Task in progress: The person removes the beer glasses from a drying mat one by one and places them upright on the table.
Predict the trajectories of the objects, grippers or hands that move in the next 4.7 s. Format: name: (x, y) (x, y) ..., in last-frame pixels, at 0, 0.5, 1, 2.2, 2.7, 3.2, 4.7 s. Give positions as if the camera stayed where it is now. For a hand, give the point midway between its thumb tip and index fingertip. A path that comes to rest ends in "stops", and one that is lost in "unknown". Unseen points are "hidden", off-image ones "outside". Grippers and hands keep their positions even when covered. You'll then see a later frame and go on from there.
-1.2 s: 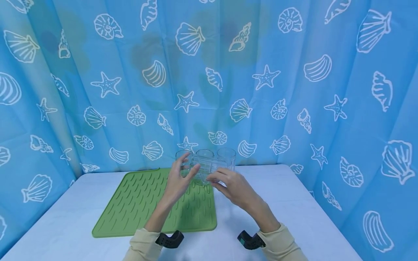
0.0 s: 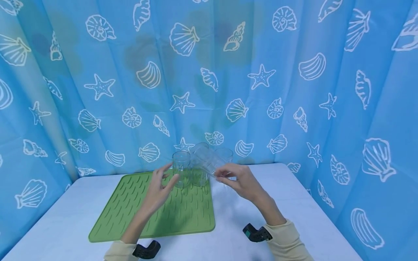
clear glass beer mug: (207, 160) (215, 158) (224, 155) (245, 155) (247, 167) (246, 167) (244, 164)
left hand: (180, 167) (169, 183) (165, 197) (164, 205) stops
right hand: (219, 175) (225, 171) (232, 167) (248, 164) (248, 171) (248, 172) (249, 168)

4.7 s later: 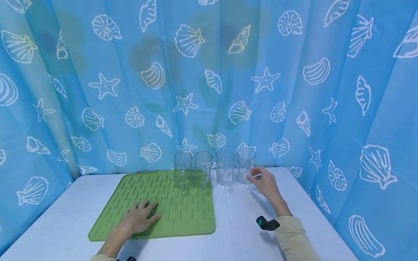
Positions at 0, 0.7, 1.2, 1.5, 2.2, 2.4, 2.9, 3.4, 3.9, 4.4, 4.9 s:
right hand: (251, 171) (253, 162) (240, 164) (232, 169) (220, 181) (218, 183) (210, 180) (207, 175) (205, 178) (205, 179) (206, 182)

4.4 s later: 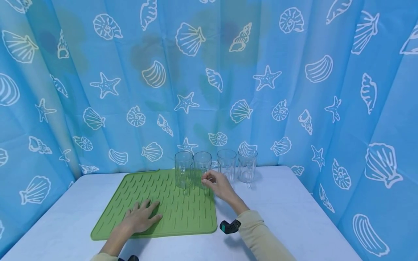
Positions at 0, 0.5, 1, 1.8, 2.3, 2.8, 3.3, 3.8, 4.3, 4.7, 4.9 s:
right hand: (206, 178) (207, 180) (208, 181) (210, 180) (212, 180) (212, 179) (212, 176) (214, 173) (218, 169) stops

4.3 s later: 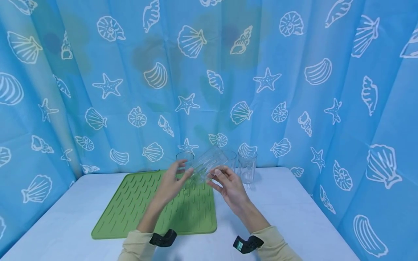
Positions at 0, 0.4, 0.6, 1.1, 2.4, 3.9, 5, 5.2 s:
clear glass beer mug: (207, 166) (206, 165) (205, 164) (203, 165) (198, 173) (196, 177) (208, 181) (214, 184)
left hand: (194, 163) (197, 163) (197, 163) (195, 160) (192, 158) (197, 163) (184, 178) (172, 185)
right hand: (218, 169) (219, 167) (218, 167) (217, 169) (212, 178) (206, 191) (214, 198) (220, 200)

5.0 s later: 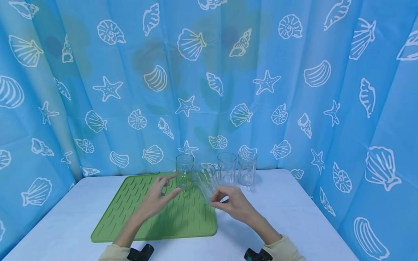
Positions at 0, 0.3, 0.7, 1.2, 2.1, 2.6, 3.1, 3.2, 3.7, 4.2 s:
clear glass beer mug: (208, 183) (214, 186) (221, 190) (227, 189) (230, 191) stops
left hand: (183, 180) (172, 187) (161, 194) (156, 202) (155, 205) stops
right hand: (214, 200) (219, 202) (226, 204) (230, 201) (233, 203) (235, 203) (235, 203) (236, 204) (238, 201) (236, 197)

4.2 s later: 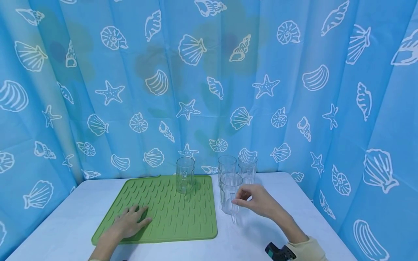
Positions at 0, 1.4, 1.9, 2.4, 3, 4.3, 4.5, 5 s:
right hand: (236, 199) (202, 222) (194, 208) (193, 193) (190, 184) (189, 183) (189, 184) (187, 186)

